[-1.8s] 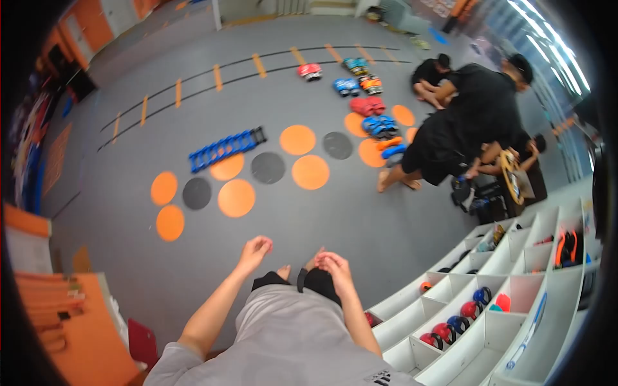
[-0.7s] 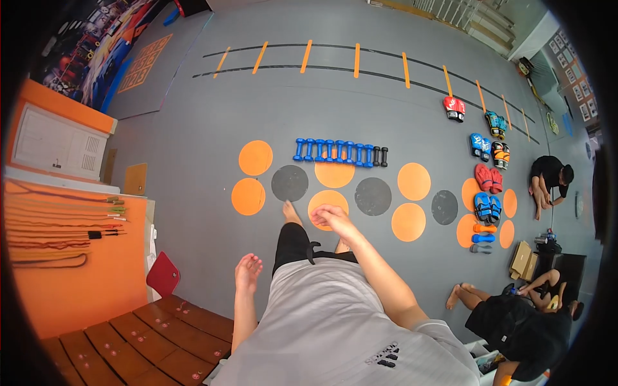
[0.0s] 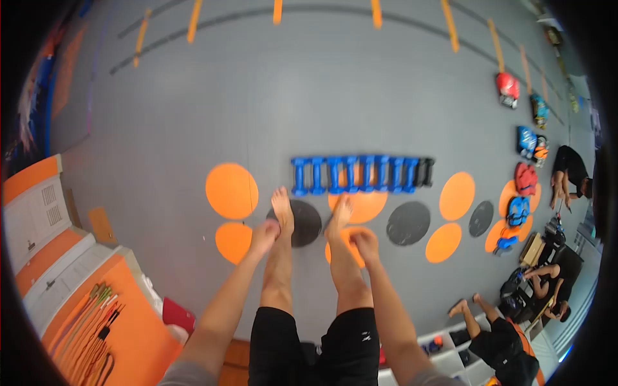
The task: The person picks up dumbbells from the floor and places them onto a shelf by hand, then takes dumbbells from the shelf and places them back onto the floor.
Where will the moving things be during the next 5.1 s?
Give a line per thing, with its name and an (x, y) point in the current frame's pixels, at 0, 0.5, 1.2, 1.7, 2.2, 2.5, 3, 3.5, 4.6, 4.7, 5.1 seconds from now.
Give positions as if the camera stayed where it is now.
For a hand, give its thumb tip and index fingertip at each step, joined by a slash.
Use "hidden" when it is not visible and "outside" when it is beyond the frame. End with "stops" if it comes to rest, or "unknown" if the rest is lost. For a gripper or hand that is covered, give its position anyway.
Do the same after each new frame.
blue 2 kg dumbbell: (299, 177) (300, 178) outside outside hidden outside outside outside outside outside outside
blue 2 kg dumbbell: (317, 176) (317, 176) outside hidden outside outside outside outside outside outside outside
left hand: (275, 226)/(278, 226) (293, 169)/(300, 177) outside outside unknown
right hand: (355, 233)/(352, 235) (323, 169)/(320, 173) outside unknown

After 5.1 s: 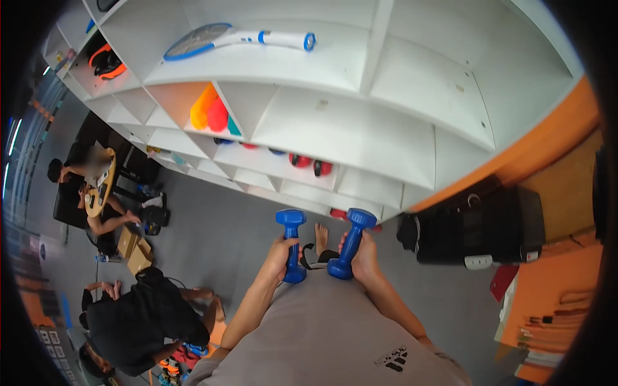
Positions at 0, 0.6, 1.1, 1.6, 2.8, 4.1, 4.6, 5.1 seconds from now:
blue 2 kg dumbbell: (293, 246) (281, 130) (279, 129) (278, 107) stops
blue 2 kg dumbbell: (351, 244) (342, 165) (328, 148) (295, 123) (296, 115) (290, 114) stops
left hand: (296, 236)/(300, 237) (288, 116)/(284, 113) (286, 99)/(281, 90) (274, 118)/(266, 103) (265, 123)/(267, 105) (388, 246)/(381, 243) outside outside
right hand: (364, 226)/(347, 232) (341, 158)/(339, 161) (327, 144)/(328, 144) (294, 121)/(295, 120) (294, 103)/(295, 103) (334, 243)/(329, 245) (341, 334)/(335, 337) outside

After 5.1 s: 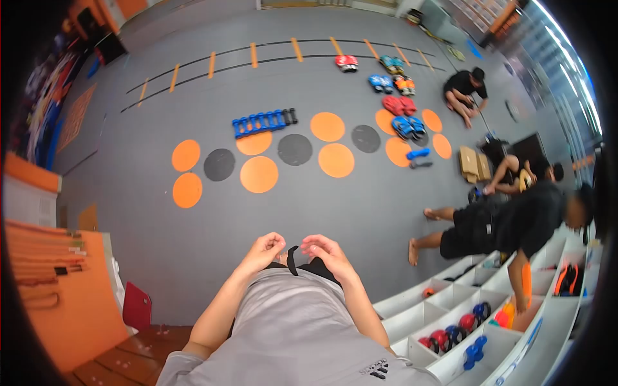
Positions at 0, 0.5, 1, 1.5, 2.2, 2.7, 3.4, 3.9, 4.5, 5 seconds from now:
blue 2 kg dumbbell: (238, 127) (238, 127) (238, 127) (238, 127) (238, 127) (230, 118) (200, 49) (209, 28) (225, 81) (279, 122)
blue 2 kg dumbbell: (246, 125) (246, 125) (246, 125) (246, 125) (246, 125) (241, 118) (224, 56) (208, 48) (214, 103) (252, 150)
left hand: (286, 243)/(285, 246) (225, 171)/(228, 175) (202, 118)/(204, 121) (206, 83)/(207, 85) (230, 129)/(232, 132) (228, 114)/(232, 114) (203, 41)/(207, 44) (213, 27)/(213, 27) (226, 82)/(229, 80) (273, 122)/(281, 126)
right hand: (312, 246)/(305, 241) (259, 161)/(254, 163) (242, 91)/(238, 98) (241, 69)/(237, 73) (244, 118)/(247, 122) (244, 111)/(238, 115) (223, 45)/(224, 54) (212, 38)/(219, 40) (214, 82)/(228, 93) (261, 127)/(273, 139)

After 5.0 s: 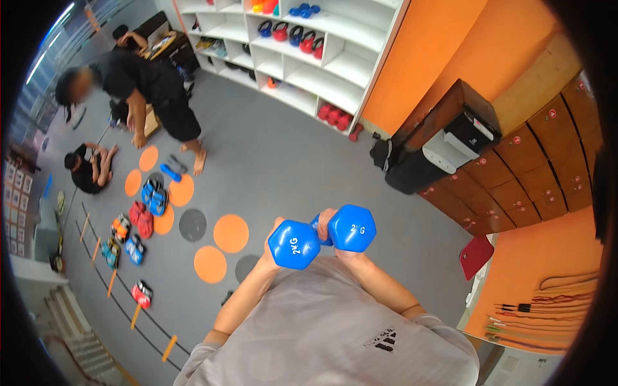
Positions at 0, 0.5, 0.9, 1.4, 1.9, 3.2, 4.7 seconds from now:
blue 2 kg dumbbell: (293, 245) (242, 115) (286, 57) (311, 18) (320, 13) (315, 9) (318, 14)
blue 2 kg dumbbell: (345, 229) (292, 90) (310, 57) (324, 22) (333, 15) (326, 17) (328, 16)
left hand: (301, 246)/(297, 237) (252, 117)/(253, 124) (292, 56)/(291, 53) (314, 15)/(316, 18) (325, 7)/(326, 11) (321, 6)/(321, 3) (350, 196)/(340, 199)
right hand: (325, 238)/(324, 220) (293, 86)/(281, 100) (306, 56)/(304, 59) (329, 22)/(321, 23) (342, 15)/(334, 15) (332, 12)/(332, 14) (340, 171)/(332, 180)

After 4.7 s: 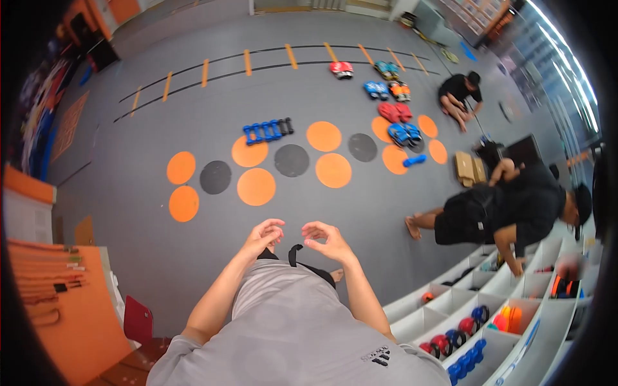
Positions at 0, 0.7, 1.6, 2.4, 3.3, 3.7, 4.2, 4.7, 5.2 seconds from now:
blue 2 kg dumbbell: (249, 135) (249, 135) (249, 135) (248, 134) (217, 36) (225, 39) (229, 59) (260, 138) (372, 188)
blue 2 kg dumbbell: (258, 133) (258, 133) (258, 133) (257, 132) (245, 30) (225, 46) (216, 74) (240, 164) (338, 238)
left hand: (279, 232)/(284, 225) (212, 135)/(215, 131) (221, 69)/(223, 70) (242, 128)/(241, 128) (220, 28)/(223, 25) (226, 29)/(231, 32) (222, 50)/(229, 50) (254, 134)/(275, 136) (370, 191)/(391, 195)
right hand: (306, 241)/(305, 230) (251, 117)/(244, 127) (260, 61)/(255, 67) (258, 122)/(258, 129) (250, 22)/(247, 23) (227, 39)/(231, 38) (220, 63)/(228, 64) (243, 155)/(250, 165) (350, 234)/(356, 243)

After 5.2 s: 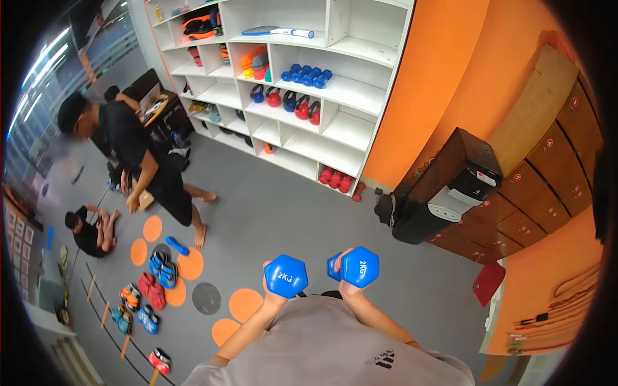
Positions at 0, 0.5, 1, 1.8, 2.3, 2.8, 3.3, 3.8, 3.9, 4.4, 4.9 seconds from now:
blue 2 kg dumbbell: (285, 278) (315, 171) (334, 121) (335, 85) (331, 83) (333, 87) (333, 81) stops
blue 2 kg dumbbell: (353, 267) (339, 167) (350, 115) (343, 80) (340, 85) (345, 93) (343, 83) stops
left hand: (298, 279)/(283, 261) (318, 155)/(319, 161) (334, 106)/(339, 112) (343, 68)/(343, 73) (342, 64)/(341, 64) (338, 74)/(336, 72) (317, 115)/(318, 117) (320, 162)/(315, 163) (323, 175)/(318, 176) (360, 296)/(354, 299) (362, 374)/(356, 378)
right hand: (346, 264)/(346, 255) (345, 167)/(334, 169) (354, 114)/(346, 115) (351, 73)/(344, 76) (348, 70)/(346, 75) (348, 86)/(350, 91) (348, 94)/(354, 89) (346, 153)/(344, 157) (342, 160)/(340, 165) (339, 254)/(338, 260) (346, 348)/(349, 349)

